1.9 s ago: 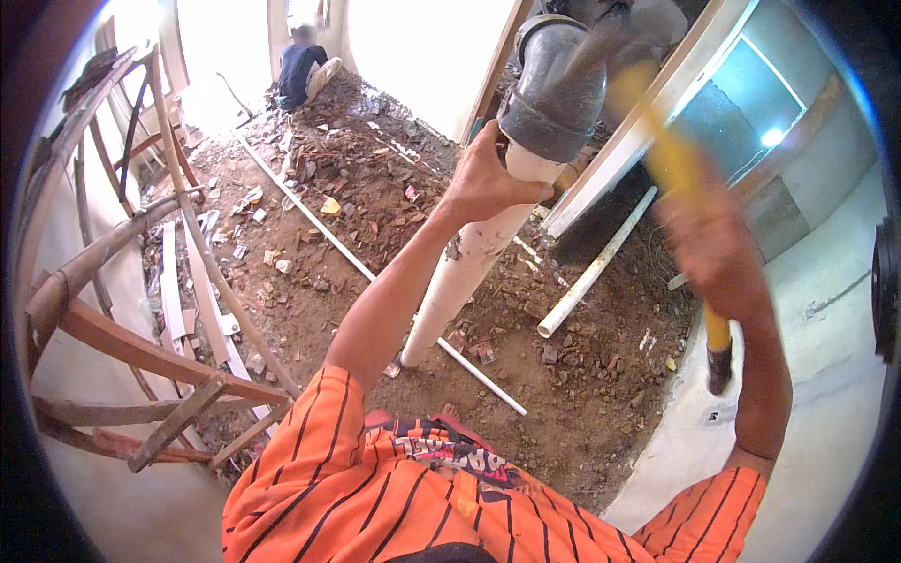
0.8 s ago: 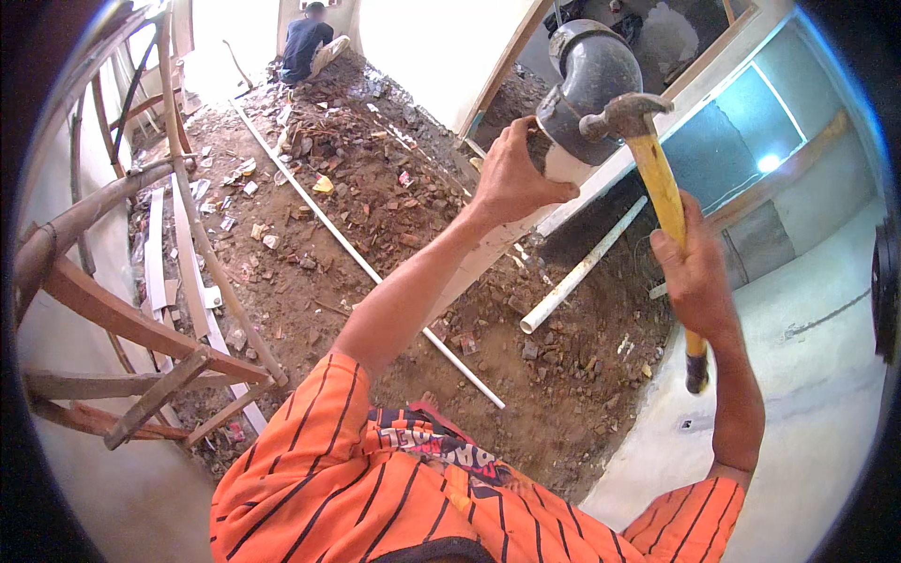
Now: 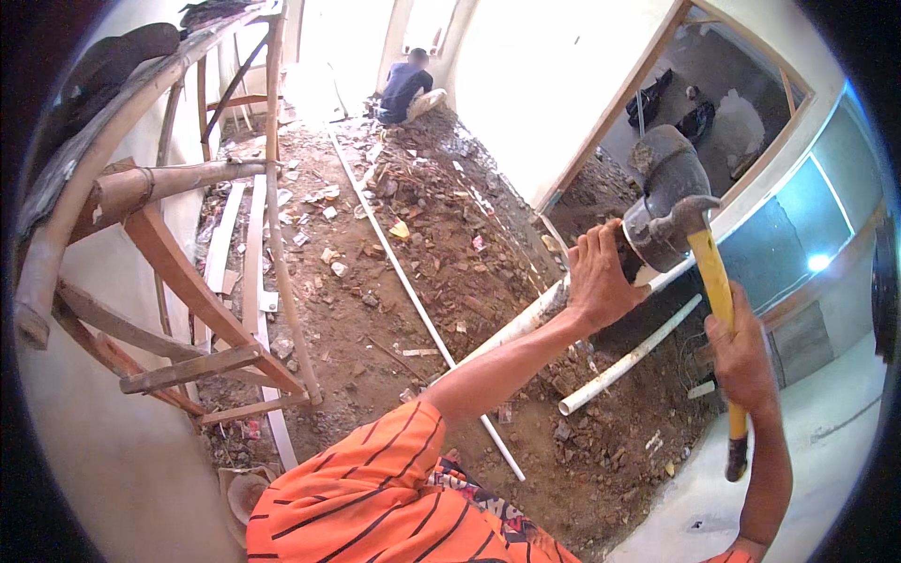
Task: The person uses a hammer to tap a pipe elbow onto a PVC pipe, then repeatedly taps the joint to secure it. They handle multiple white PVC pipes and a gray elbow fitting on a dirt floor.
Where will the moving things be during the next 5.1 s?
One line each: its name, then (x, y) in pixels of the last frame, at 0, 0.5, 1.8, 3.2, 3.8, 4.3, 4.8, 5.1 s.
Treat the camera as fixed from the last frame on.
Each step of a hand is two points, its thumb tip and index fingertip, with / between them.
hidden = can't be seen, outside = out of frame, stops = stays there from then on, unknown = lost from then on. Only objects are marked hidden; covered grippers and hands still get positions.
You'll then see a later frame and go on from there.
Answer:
yellow-handled claw hammer: (717, 289) (756, 277) (788, 302) (765, 282) (573, 379) (520, 365) (565, 365) (536, 400)
large white PVC pipe with gray elbow: (549, 307) (578, 326) (559, 287) (545, 303) (522, 280) (532, 285) (456, 272) (387, 258)
left hand: (638, 280)/(605, 217) (635, 297)/(612, 218) (584, 270)/(585, 202) (601, 266)/(567, 199) (595, 179)/(584, 98) (588, 195)/(583, 112) (424, 141)/(434, 83) (396, 178)/(334, 139)
right hand: (728, 307)/(733, 268) (752, 298)/(757, 260) (776, 314)/(775, 280) (736, 301)/(738, 276) (561, 398)/(575, 369) (526, 375)/(546, 337) (571, 378)/(547, 357) (540, 409)/(522, 399)

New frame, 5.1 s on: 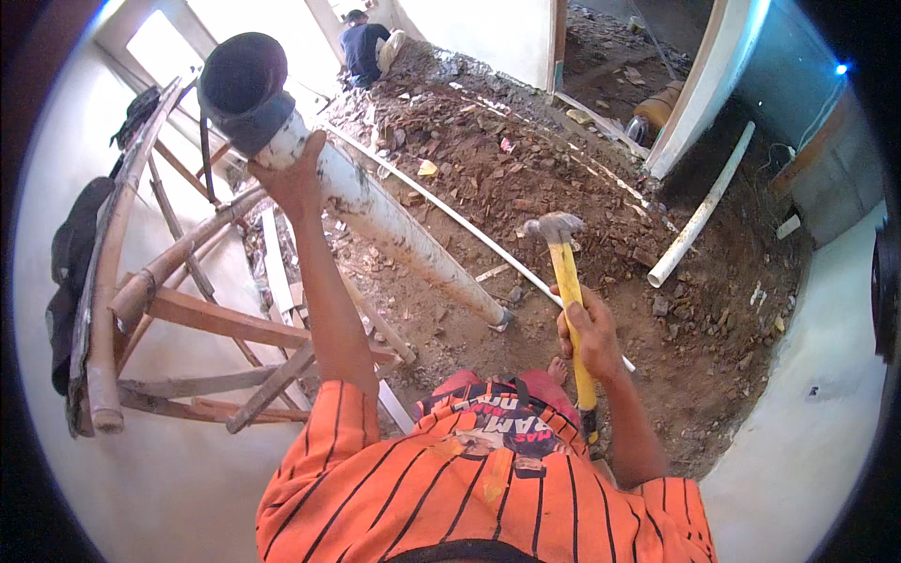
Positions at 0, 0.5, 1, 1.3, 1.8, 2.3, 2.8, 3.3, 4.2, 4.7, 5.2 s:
yellow-handled claw hammer: (569, 289) (571, 313) (528, 262) (528, 256) (546, 255) (463, 264) (412, 239) (509, 229) (637, 216) (608, 207) (591, 182)
large white PVC pipe with gray elbow: (363, 204) (401, 210) (436, 205) (439, 204) (446, 192) (418, 180) (425, 187) (409, 180) (392, 204) stops
left hand: (324, 137)/(262, 141) (335, 167)/(312, 144) (384, 161)/(369, 132) (395, 155)/(386, 127) (378, 130)/(377, 109) (300, 66)/(306, 55) (289, 80)/(299, 60) (286, 83)/(297, 70) (253, 131)/(259, 111) (244, 138)/(251, 119) (244, 138)/(251, 119)
right hand: (573, 298)/(556, 291) (569, 318)/(556, 308) (539, 254)/(515, 257) (533, 241)/(501, 248) (544, 253)/(513, 252) (464, 285)/(437, 282) (413, 266)/(399, 271) (510, 237)/(487, 229) (739, 290)/(716, 278) (696, 246)/(654, 244) (698, 239)/(670, 241)

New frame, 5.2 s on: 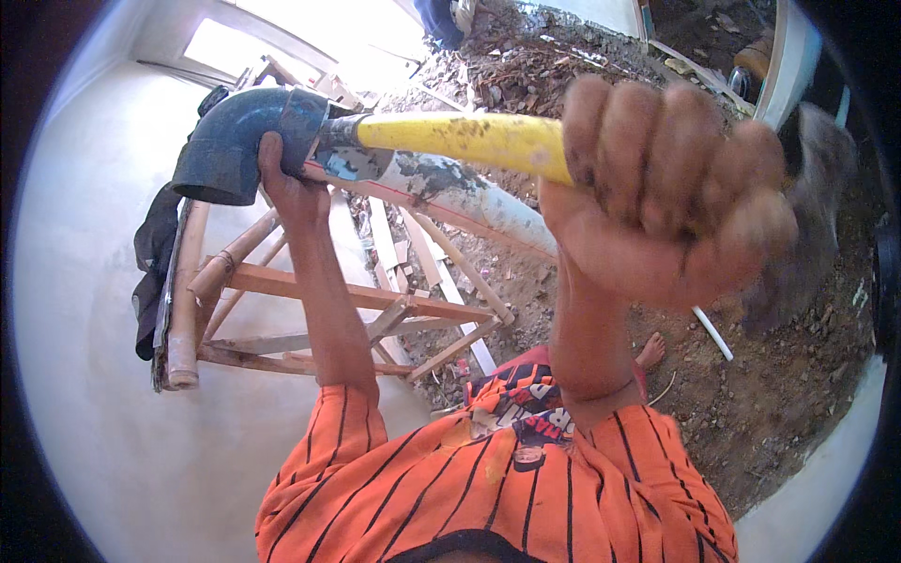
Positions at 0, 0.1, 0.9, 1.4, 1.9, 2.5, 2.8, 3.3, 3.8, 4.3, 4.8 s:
yellow-handled claw hammer: (549, 148) (516, 131) (503, 147) (512, 154) (557, 164) (525, 162) (586, 186) (539, 174) (767, 323) (646, 513) (629, 486)
large white PVC pipe with gray elbow: (429, 183) (425, 186) (415, 190) (420, 199) (420, 205) (431, 201) (426, 195) (444, 195) (448, 178) (451, 133) (693, 239)
left hand: (266, 147)/(275, 125) (264, 147)/(273, 129) (256, 163)/(269, 133) (251, 171)/(269, 139) (246, 191)/(263, 147) (248, 183)/(271, 132) (257, 164)/(271, 136) (270, 148)/(277, 124) (475, 193)/(425, 164) (446, 141)/(418, 104) (673, 264)/(712, 213)
right hand: (749, 249)/(712, 239) (743, 238)/(716, 238) (612, 139)/(564, 161) (636, 150)/(594, 182) (738, 175)/(687, 200) (645, 161)/(607, 183) (734, 262)/(691, 242) (719, 183)/(660, 205) (838, 378)/(815, 403) (688, 472)/(684, 481) (649, 445)/(646, 450)

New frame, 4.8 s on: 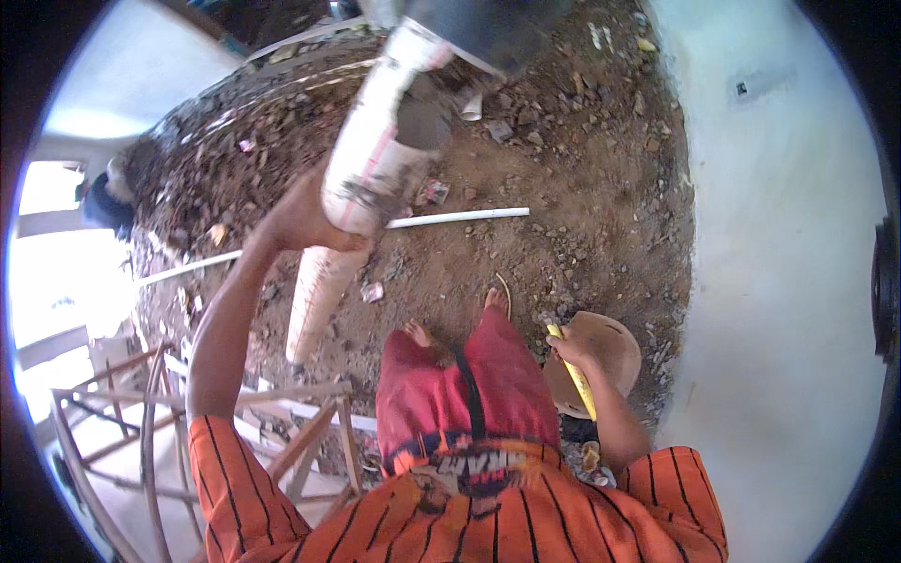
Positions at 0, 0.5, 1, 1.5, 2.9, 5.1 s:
yellow-handled claw hammer: (574, 372) (559, 298) (545, 291) stops
large white PVC pipe with gray elbow: (359, 197) (460, 265) (458, 262) (446, 271) (408, 173) (307, 211)
left hand: (363, 241)/(357, 153) (479, 260)/(482, 227) (426, 285)/(428, 265) (374, 309)/(382, 301) (387, 171)/(375, 133) (254, 296)/(222, 254)
right hand: (547, 335)/(551, 337) (559, 288)/(568, 280) (564, 197)/(574, 184) (548, 196)/(556, 194) (471, 204)/(465, 204) (546, 92)/(551, 79)

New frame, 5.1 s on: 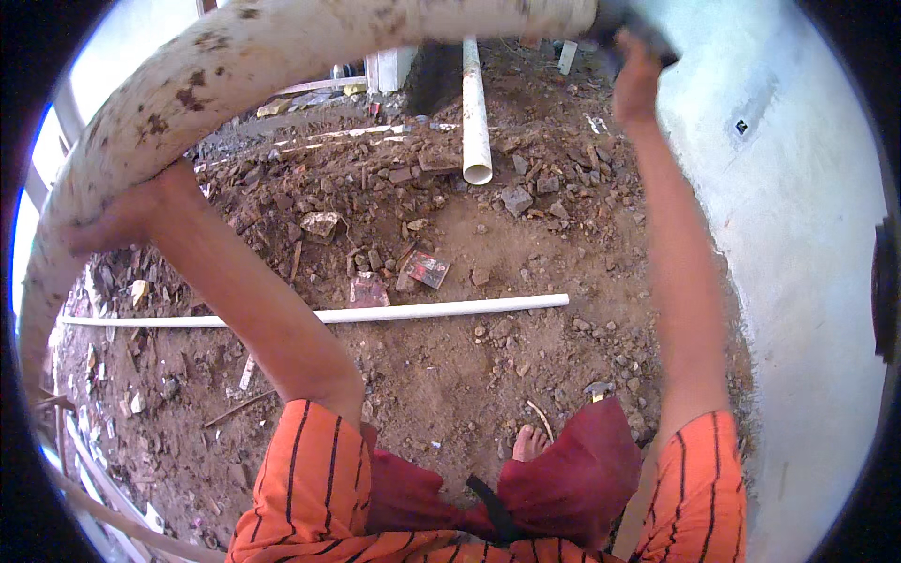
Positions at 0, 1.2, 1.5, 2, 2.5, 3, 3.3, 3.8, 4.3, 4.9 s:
large white PVC pipe with gray elbow: (232, 63) (403, 223) (431, 241) (445, 264) (426, 271) (437, 272) (443, 271) (441, 272) (433, 260) (423, 247)
left hand: (61, 247)/(74, 140) (407, 198)/(415, 211) (435, 231)/(432, 234) (405, 260)/(393, 252) (357, 261)/(350, 253) (364, 263)/(354, 252) (363, 262)/(354, 253) (364, 261)/(357, 254) (355, 278)/(356, 267) (357, 283)/(347, 282)
right hand: (622, 47)/(624, 34) (449, 395)/(427, 407) (453, 400)/(434, 411) (473, 389)/(468, 403) (464, 387)/(461, 400) (472, 386)/(469, 399) (482, 386)/(481, 399) (481, 387)/(477, 399) (473, 388)/(474, 401) (462, 390)/(467, 402)

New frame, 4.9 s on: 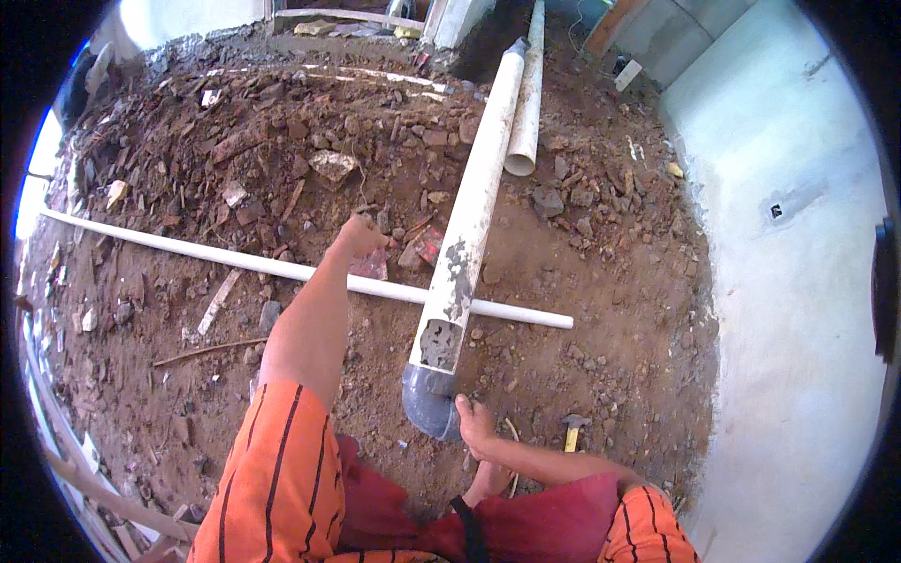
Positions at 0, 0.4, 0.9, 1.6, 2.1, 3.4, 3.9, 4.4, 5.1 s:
large white PVC pipe with gray elbow: (467, 232) (477, 230) (496, 243) (468, 226) (487, 252) (482, 252) (488, 252) (482, 253) (484, 231)
left hand: (381, 245)/(370, 239) (382, 233)/(378, 233) (408, 243)/(405, 241) (382, 237)/(382, 233) (405, 239)/(404, 239) (402, 231)/(402, 229) (408, 233)/(406, 231) (390, 243)/(391, 241) (388, 243)/(385, 239)
right hand: (460, 396)/(459, 407) (464, 399)/(461, 410) (479, 404)/(474, 416) (464, 397)/(460, 409) (477, 403)/(472, 415) (475, 398)/(467, 411) (476, 400)/(469, 412) (469, 400)/(470, 414) (462, 399)/(467, 415)

